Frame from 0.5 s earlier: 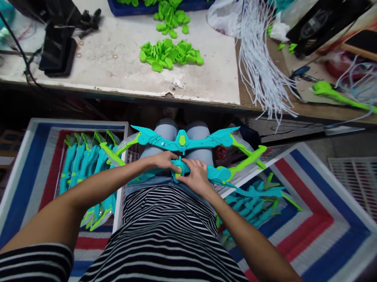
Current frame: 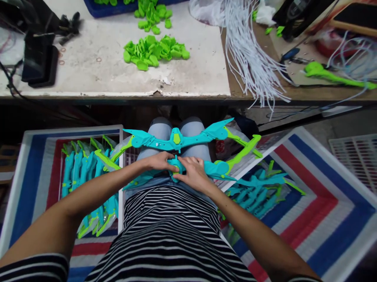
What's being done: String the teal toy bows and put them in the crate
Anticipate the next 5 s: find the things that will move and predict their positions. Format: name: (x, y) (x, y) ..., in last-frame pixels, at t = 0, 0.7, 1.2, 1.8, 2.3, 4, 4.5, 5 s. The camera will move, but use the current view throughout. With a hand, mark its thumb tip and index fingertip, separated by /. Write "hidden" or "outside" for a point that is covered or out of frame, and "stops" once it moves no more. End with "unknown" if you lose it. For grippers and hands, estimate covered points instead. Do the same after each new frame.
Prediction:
teal toy bow with green tips: (176, 168) (179, 173) (172, 167) (167, 166) (171, 165) (167, 165) (167, 165) (166, 172)
white bow string: hidden hidden hidden (262, 87) (255, 150) (200, 189) (189, 189) (199, 188)
white bow string: hidden hidden hidden hidden (266, 139) (258, 143) (259, 146) (282, 134)
left hand: (179, 170)/(174, 167) (173, 176)/(178, 166) (180, 164)/(183, 149) (175, 149)/(177, 140) (217, 179)/(221, 176) (183, 184)/(171, 191) unknown
right hand: (173, 175)/(175, 158) (180, 177)/(178, 165) (271, 93)/(266, 93) (270, 97)/(270, 96) (279, 193)/(276, 196) (266, 192)/(264, 194) (269, 197)/(267, 200) (277, 155)/(276, 158)

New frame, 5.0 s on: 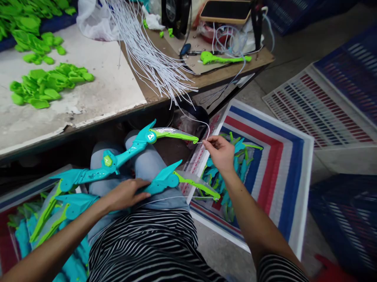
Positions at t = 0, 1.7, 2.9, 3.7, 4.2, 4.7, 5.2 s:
teal toy bow with green tips: (108, 161) (108, 161) (125, 149) (122, 148) (123, 153) (74, 173) (62, 180)
white bow string: (199, 121) (119, 170) (80, 191) (65, 184) (65, 182) (57, 194) (62, 196)
right hand: (203, 140)/(205, 141) (194, 147)/(202, 131) (111, 159)/(108, 150) (112, 157)/(112, 150) (112, 159)/(111, 153) (15, 180)/(10, 178) outside

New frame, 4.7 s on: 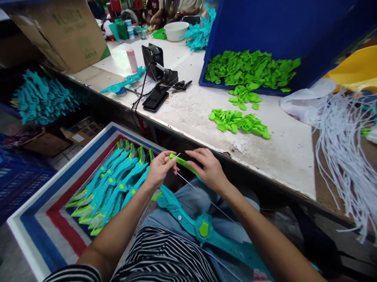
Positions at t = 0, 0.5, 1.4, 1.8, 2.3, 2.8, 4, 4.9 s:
teal toy bow with green tips: (204, 229) (204, 229) (204, 229) (204, 229) (204, 229) (204, 229) (207, 241) (224, 266)
teal toy bow with green tips: (236, 205) (235, 207) (251, 211) (248, 208) (248, 209) (249, 210) (241, 212) (241, 212)
white bow string: (215, 259) (215, 259) hidden hidden hidden hidden (176, 237) outside
white bow string: (218, 208) (215, 210) (234, 227) (242, 235) (238, 236) (238, 243) (210, 243) (210, 243)
left hand: (178, 157)/(176, 154) (180, 159)/(177, 156) (174, 158)/(174, 158) (175, 155)/(171, 156) (176, 156)/(172, 159) (179, 165)/(178, 164) (149, 218)/(148, 213) (192, 234)/(194, 230)
right hand: (190, 161)/(185, 155) (179, 156)/(179, 160) (177, 167)/(176, 170) (177, 160)/(174, 161) (176, 160)/(171, 154) (179, 161)/(176, 164) (185, 210)/(183, 203) (206, 246)/(199, 231)

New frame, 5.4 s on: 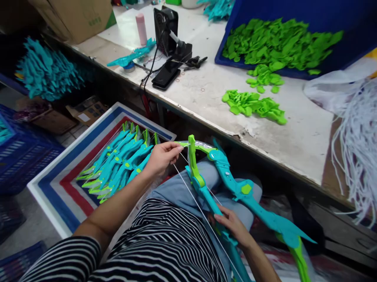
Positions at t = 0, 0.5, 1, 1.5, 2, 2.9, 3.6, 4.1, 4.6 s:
teal toy bow with green tips: (220, 223) (221, 220) (218, 226) (211, 237) (213, 242) (223, 255) (223, 267) (206, 257) (217, 250)
white bow string: (203, 215) (204, 213) (204, 211) (197, 215) (196, 211) (198, 223) (201, 228) (186, 232) (184, 233)
left hand: (187, 147)/(182, 149) (188, 144)/(186, 146) (194, 144)/(190, 140) (184, 148)/(182, 145) (182, 157)/(186, 157) (182, 150)/(175, 152) (179, 153)/(180, 153) (164, 165)/(167, 167) (146, 170)/(151, 167)
right hand: (212, 212)/(212, 218) (211, 212)/(204, 206) (208, 216)/(202, 207) (184, 145)/(184, 147) (236, 115)/(233, 120) (179, 149)/(174, 146) (181, 149)/(176, 150) (168, 165)/(164, 166) (194, 172)/(193, 168)

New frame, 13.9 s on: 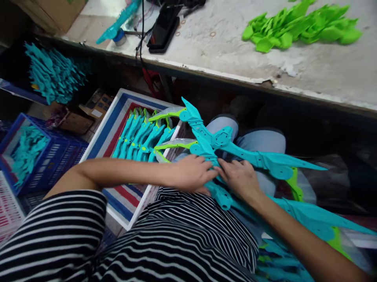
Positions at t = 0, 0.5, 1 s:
left hand: (208, 189)/(213, 172) (190, 182)/(195, 177) (224, 158)/(233, 142)
right hand: (215, 166)/(218, 161) (215, 166)/(218, 161) (211, 176)/(213, 173)

